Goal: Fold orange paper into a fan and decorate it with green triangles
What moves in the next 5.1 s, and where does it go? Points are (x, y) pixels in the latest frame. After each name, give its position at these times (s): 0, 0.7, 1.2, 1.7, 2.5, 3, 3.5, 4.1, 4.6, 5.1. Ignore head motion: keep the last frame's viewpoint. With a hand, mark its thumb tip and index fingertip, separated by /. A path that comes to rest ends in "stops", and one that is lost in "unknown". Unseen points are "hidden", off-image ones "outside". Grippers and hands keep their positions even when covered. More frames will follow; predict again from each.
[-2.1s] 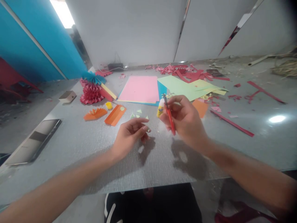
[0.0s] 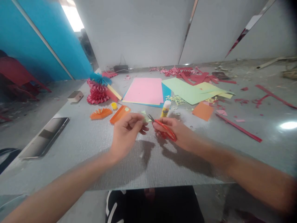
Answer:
red-handled scissors: (163, 127) (162, 132) (162, 133) (161, 135) (161, 135) (161, 136) (161, 136) (159, 135) (161, 133) (162, 133)
left hand: (145, 119)/(144, 119) (146, 122)/(144, 118) (148, 123)/(146, 118) (150, 123)/(146, 121) (149, 123)/(144, 116) (149, 124)/(145, 117) (149, 124)/(145, 118) (150, 124)/(144, 116) (150, 123)/(146, 127) (151, 123)/(148, 130)
right hand: (151, 126)/(154, 128) (147, 131)/(153, 135) (147, 131)/(153, 135) (147, 132)/(153, 134) (146, 133)/(152, 134) (146, 135)/(151, 135) (146, 135)/(152, 135) (145, 136)/(152, 134) (147, 130)/(153, 135) (147, 133)/(153, 135)

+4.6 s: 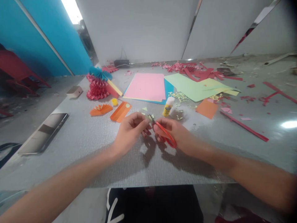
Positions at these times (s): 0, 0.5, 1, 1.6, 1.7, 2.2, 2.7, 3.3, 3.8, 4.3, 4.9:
right hand: (149, 127)/(155, 132) (149, 130)/(155, 133) (150, 130)/(156, 131) (152, 136)/(158, 132) (152, 135)/(158, 131) (150, 131)/(156, 134) stops

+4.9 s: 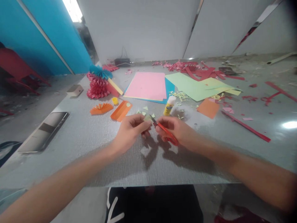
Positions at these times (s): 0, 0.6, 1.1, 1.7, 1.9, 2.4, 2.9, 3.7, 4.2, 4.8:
small light green paper piece: (148, 119) (148, 118) (148, 120) (149, 122) (149, 122) (151, 120) (152, 122) (154, 123) (154, 122) (151, 121)
right hand: (151, 131)/(158, 131) (151, 132)/(158, 132) (153, 137)/(161, 133) (154, 138)/(162, 134) (153, 138)/(161, 134) (155, 130)/(157, 132) (154, 131)/(157, 133) (152, 134)/(157, 134) stops

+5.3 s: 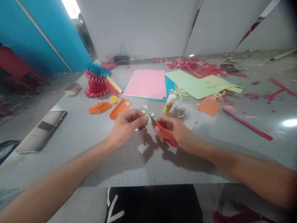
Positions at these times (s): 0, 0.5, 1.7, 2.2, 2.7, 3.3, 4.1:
left hand: (149, 117)/(147, 124) (149, 118)/(146, 125) (149, 121)/(144, 128) (150, 123)/(145, 129) (150, 124)/(146, 131) (152, 124)/(150, 131) (153, 124)/(152, 133)

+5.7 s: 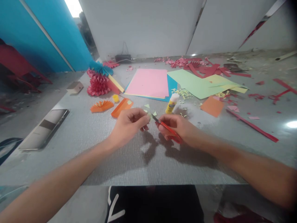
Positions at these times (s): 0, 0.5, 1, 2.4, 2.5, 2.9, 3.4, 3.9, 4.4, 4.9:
left hand: (152, 118)/(149, 124) (151, 120)/(148, 125) (153, 119)/(150, 124) (154, 120)/(152, 127) (154, 119)/(151, 126) (152, 117)/(149, 125) (149, 120)/(147, 127) (149, 122)/(147, 128) (153, 117)/(150, 125) (154, 121)/(152, 130)
right hand: (154, 130)/(161, 129) (155, 133)/(161, 129) (154, 131)/(161, 129) (152, 134)/(160, 131) (152, 132)/(161, 131) (153, 133)/(161, 131) (155, 134)/(162, 132) (155, 137)/(163, 133) (157, 131)/(163, 130) (153, 133)/(160, 131)

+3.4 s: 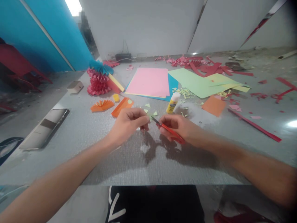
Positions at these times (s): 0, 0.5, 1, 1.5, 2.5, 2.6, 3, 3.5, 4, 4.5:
left hand: (150, 119)/(148, 127) (150, 121)/(148, 127) (154, 117)/(151, 124) (155, 120)/(153, 130) (155, 120)/(153, 129) (154, 118)/(151, 127) (152, 119)/(150, 125) (152, 117)/(149, 124) (152, 121)/(147, 127) (152, 122)/(148, 128)

